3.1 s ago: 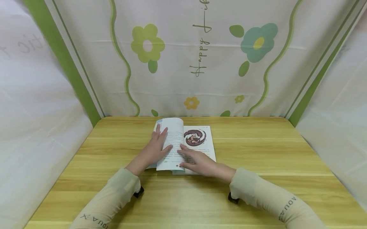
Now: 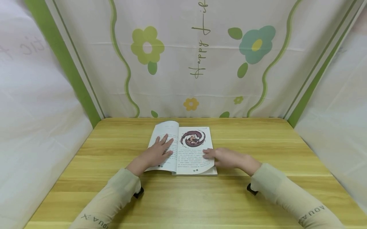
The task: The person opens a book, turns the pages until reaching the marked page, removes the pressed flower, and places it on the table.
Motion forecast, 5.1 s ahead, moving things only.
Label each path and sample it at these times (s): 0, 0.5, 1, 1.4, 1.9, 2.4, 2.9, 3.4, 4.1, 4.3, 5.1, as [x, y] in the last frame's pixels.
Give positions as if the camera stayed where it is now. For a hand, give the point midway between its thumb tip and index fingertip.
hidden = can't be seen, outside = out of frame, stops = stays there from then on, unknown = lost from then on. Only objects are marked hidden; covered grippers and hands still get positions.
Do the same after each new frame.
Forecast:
right hand: [208, 161] [205, 157] [202, 142] [199, 142] [187, 149] [182, 153] [176, 159] [175, 164] [191, 171] [196, 170] [205, 170]

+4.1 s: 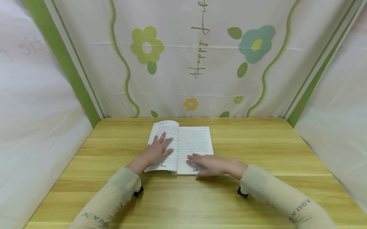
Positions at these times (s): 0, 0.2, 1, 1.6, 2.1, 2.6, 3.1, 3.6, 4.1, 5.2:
right hand: [191, 171] [196, 170] [205, 170] [207, 163] [205, 159] [203, 142] [197, 140] [185, 150] [178, 155] [182, 157]

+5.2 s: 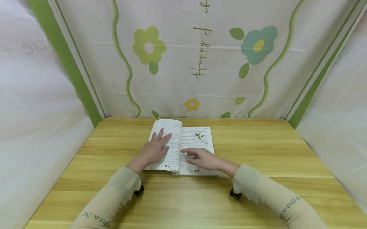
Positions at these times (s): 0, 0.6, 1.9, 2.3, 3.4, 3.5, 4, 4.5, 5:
pressed flower with green stem: [200, 137] [200, 137] [200, 137] [200, 137] [212, 130] [213, 130] [223, 129] [231, 131] [231, 133]
right hand: [183, 157] [197, 149] [205, 146] [205, 146] [216, 138] [217, 138] [228, 138] [239, 138] [238, 141]

